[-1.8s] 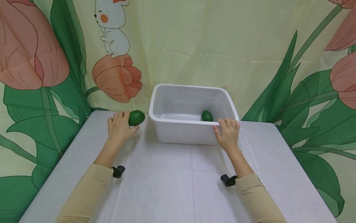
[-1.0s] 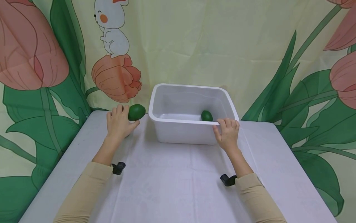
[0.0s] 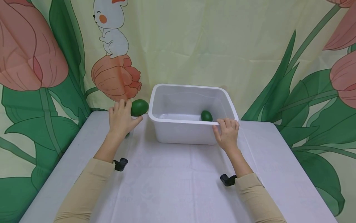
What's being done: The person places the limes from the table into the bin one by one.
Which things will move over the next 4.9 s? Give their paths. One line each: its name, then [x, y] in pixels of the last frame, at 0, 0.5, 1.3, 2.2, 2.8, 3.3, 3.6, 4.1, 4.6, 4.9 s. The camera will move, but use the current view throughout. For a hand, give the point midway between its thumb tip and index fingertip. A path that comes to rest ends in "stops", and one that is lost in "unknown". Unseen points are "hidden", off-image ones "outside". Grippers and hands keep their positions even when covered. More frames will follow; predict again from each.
green lime: [139, 108] [141, 106] [146, 105] [152, 102] [158, 103] [164, 104] [168, 104] [174, 105] [179, 106] [182, 106]
left hand: [137, 110] [139, 108] [145, 107] [150, 105] [157, 105] [163, 105] [167, 106] [173, 108] [178, 108] [181, 109]

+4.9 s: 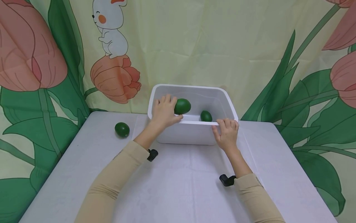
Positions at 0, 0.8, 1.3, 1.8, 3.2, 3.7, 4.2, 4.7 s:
green lime: [182, 107] [187, 108] [189, 111] hidden hidden hidden hidden hidden
left hand: [181, 109] [187, 110] [187, 110] [186, 109] [168, 112] [159, 109] [149, 108] [139, 109]

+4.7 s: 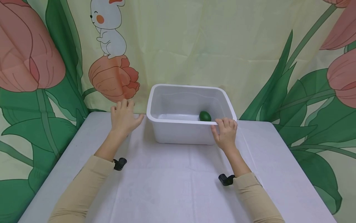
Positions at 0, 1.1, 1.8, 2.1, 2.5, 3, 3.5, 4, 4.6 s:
left hand: [138, 109] [126, 118] [122, 126] [121, 127] [120, 129] [120, 129] [121, 130] [120, 132] [119, 132]

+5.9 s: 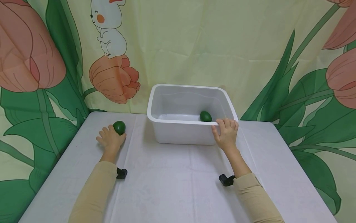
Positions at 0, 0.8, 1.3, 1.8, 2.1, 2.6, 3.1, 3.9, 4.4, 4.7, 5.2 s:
green lime: [119, 128] [126, 119] [130, 113] [133, 110] [134, 108] [136, 104] [138, 100] [149, 99] [159, 99] [164, 100] [172, 101]
left hand: [118, 131] [126, 123] [130, 117] [133, 114] [134, 110] [136, 107] [139, 103] [149, 102] [158, 102] [164, 103] [172, 105]

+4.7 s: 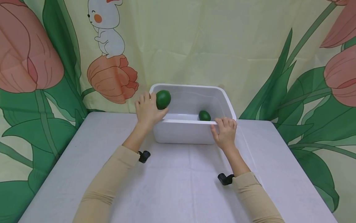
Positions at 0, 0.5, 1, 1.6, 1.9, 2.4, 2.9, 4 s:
green lime: [162, 100] [171, 101] [177, 103] [182, 104] [185, 105] [187, 106] [187, 109] [194, 115]
left hand: [162, 103] [171, 105] [177, 105] [183, 107] [185, 107] [187, 109] [187, 111] [182, 109]

